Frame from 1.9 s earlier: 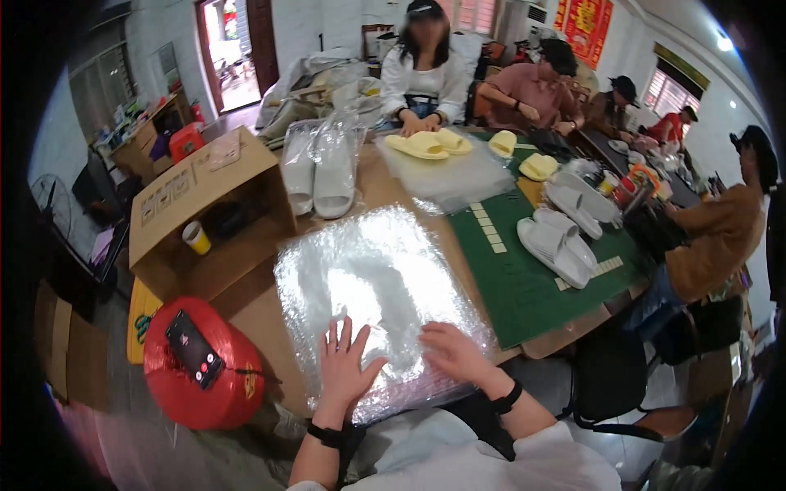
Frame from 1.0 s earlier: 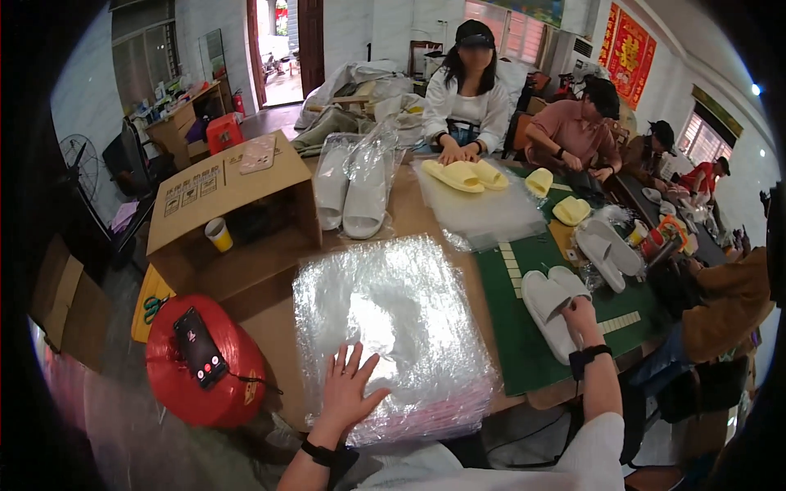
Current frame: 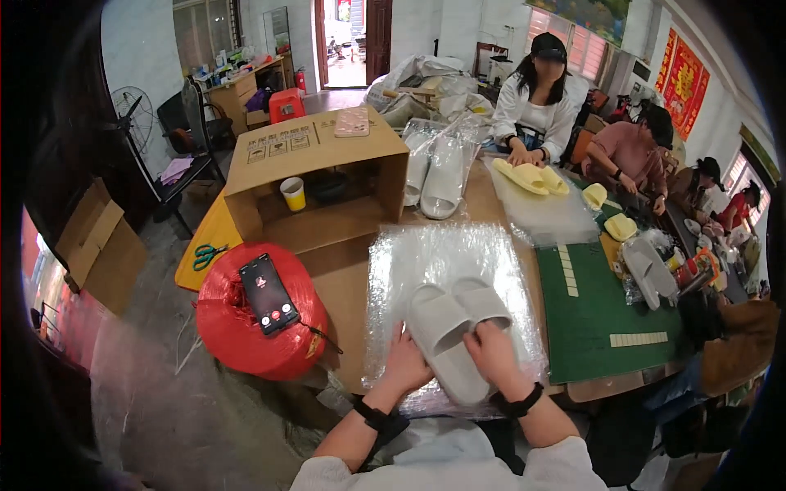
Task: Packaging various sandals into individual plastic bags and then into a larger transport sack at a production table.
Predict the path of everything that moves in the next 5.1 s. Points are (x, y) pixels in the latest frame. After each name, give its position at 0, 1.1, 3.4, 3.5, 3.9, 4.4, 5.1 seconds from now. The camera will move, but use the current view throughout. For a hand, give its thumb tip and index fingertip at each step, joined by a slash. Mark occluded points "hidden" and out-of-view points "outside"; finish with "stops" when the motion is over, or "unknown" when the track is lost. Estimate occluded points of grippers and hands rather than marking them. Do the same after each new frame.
pair of white sandals: (458, 331) (556, 366) (487, 376) (487, 371) (478, 318) (476, 316) (457, 316)
clear plastic bag: (452, 301) (452, 301) (457, 317) (456, 316) (466, 309) (462, 307) (450, 313)
left hand: (445, 360)/(438, 329) (453, 391)/(450, 349) (490, 392)/(507, 370) (491, 394)/(509, 373) (466, 391)/(489, 373) (480, 400)/(502, 384) (468, 370)/(492, 350)
right hand: (467, 337)/(477, 337) (562, 377)/(564, 370) (497, 398)/(505, 394) (495, 392)/(502, 387) (480, 332)/(488, 337) (476, 331)/(484, 334) (462, 335)/(469, 335)

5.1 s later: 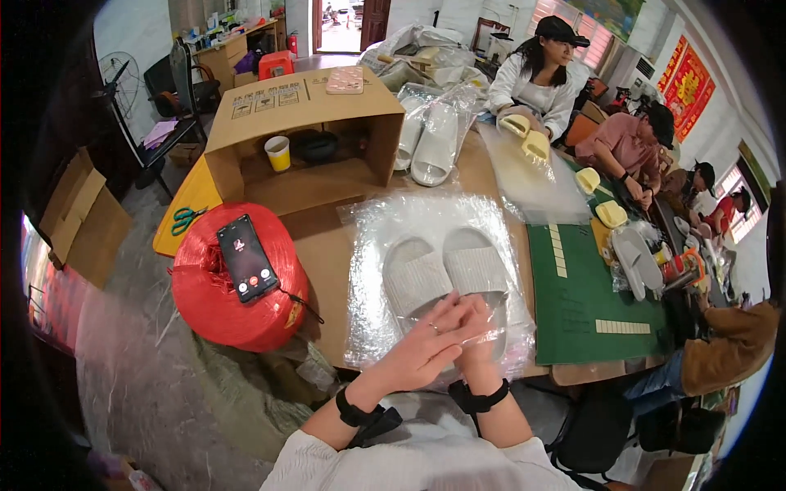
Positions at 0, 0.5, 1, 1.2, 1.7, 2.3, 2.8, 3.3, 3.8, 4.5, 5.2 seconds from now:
pair of white sandals: (447, 288) (447, 265) (431, 265) (431, 265) (429, 272) (437, 271) stops
left hand: (458, 347)/(483, 327) (451, 371)/(482, 363) (390, 384)/(402, 352) (360, 346)/(347, 327) (358, 341)/(362, 344) (365, 340)/(376, 333) (410, 338)/(418, 309) (410, 334)/(414, 303) (415, 335)/(418, 303) (417, 334)/(415, 300) (414, 321)/(377, 290)
right hand: (450, 309)/(457, 309) (454, 271)/(461, 273) (474, 381)/(473, 369) (535, 356)/(522, 362) (499, 328)/(496, 331) (520, 313)/(514, 311) (453, 331)/(461, 298) (453, 329)/(472, 294) (456, 330)/(474, 296) (459, 328)/(476, 295) (467, 311)/(490, 295)

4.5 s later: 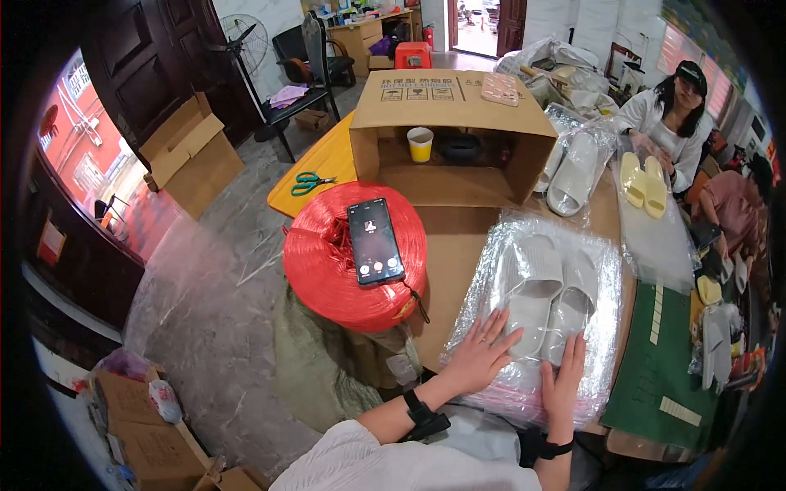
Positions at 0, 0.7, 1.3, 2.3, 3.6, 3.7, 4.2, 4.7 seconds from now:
pair of white sandals: (549, 296) (549, 296) (550, 307) (375, 405) hidden hidden hidden hidden
clear plastic bag: (543, 304) (543, 304) (547, 310) (369, 402) hidden hidden hidden hidden
large green woven sack: (332, 366) (332, 366) (332, 366) (332, 366) (314, 358) (308, 360) (319, 360) (319, 360)
left hand: (507, 359)/(518, 326) (510, 346)/(485, 305) (498, 352)/(490, 309) (302, 415)/(311, 390) (297, 397)/(270, 391) (307, 418)/(283, 401) (511, 386)/(528, 352) (512, 371)/(520, 334)
right hand: (546, 364)/(573, 336) (559, 350)/(584, 340) (564, 364)/(579, 350) (515, 395)/(517, 384) (527, 367)/(528, 367) (527, 370)/(527, 367) (571, 391)/(575, 384) (670, 388)/(687, 386)

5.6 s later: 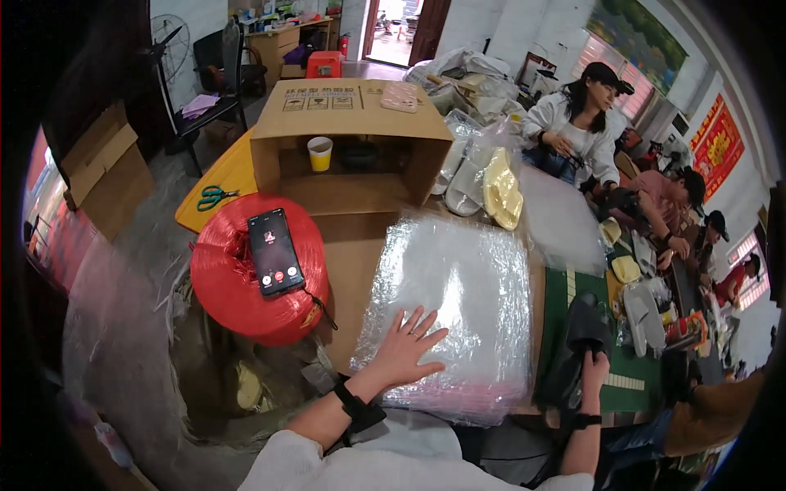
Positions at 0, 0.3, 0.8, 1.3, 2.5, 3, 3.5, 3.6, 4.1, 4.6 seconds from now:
pair of black sandals: (580, 350) (514, 349) (476, 342) stops
right hand: (586, 349)/(592, 361) (526, 358)/(532, 355) (483, 351)/(497, 360) stops

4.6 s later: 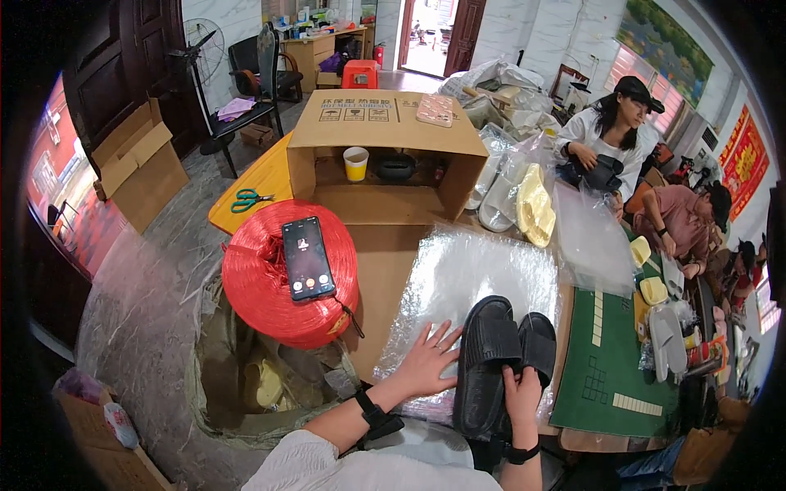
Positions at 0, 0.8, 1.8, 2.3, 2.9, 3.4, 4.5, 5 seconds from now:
pair of black sandals: (501, 363) (531, 374) (537, 386) (539, 386) (535, 385) (533, 385) (561, 411) (556, 408)
left hand: (460, 379)/(464, 349) (465, 380)/(472, 344) (469, 390)/(473, 341) (459, 401)/(476, 362) (455, 405)/(472, 365) (458, 404)/(474, 364) (465, 395)/(476, 359) (470, 404)/(484, 370)
right hand: (506, 368)/(518, 379) (538, 389)/(540, 390) (542, 407)/(549, 398) (544, 407)/(551, 398) (543, 403)/(547, 399) (543, 403)/(550, 396) (566, 424)/(568, 426) (562, 423)/(567, 418)

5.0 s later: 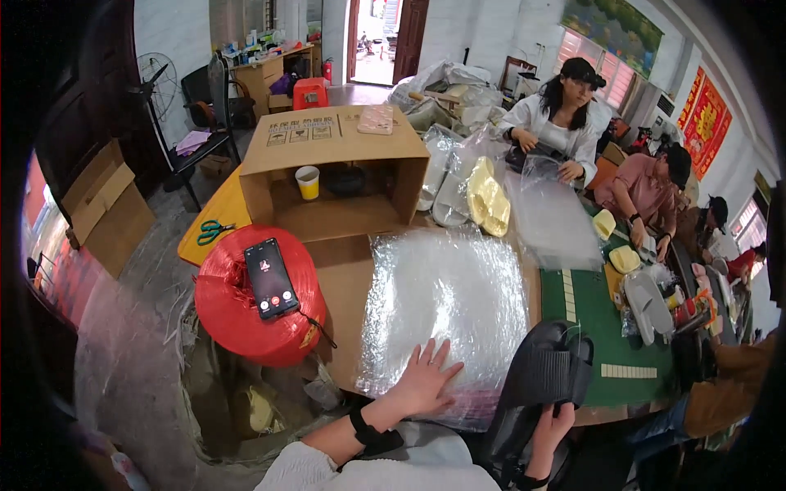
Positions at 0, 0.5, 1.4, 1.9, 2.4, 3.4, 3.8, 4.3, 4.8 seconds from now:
pair of black sandals: (540, 387) (572, 392) (502, 408) (478, 352) (456, 293) (446, 309) (457, 304) (446, 298) (446, 298)
clear plastic bag: (445, 322) (450, 319) (454, 316) (457, 319) (462, 315) (448, 318) (455, 304) (445, 308) (445, 308)
left hand: (453, 396)/(460, 362) (450, 354)/(456, 345) (474, 377)/(489, 354) (485, 406)/(511, 389) (442, 392)/(468, 389) (381, 364)/(383, 364) (386, 346)/(403, 341) (385, 364)/(393, 354) (432, 361)/(435, 332)
right hand: (550, 400)/(555, 395) (575, 414)/(580, 406) (500, 426)/(515, 429) (484, 373)/(492, 372) (454, 306)/(471, 294) (507, 369)/(504, 369) (536, 339)/(533, 338) (509, 359)/(529, 337) (465, 358)/(477, 328)

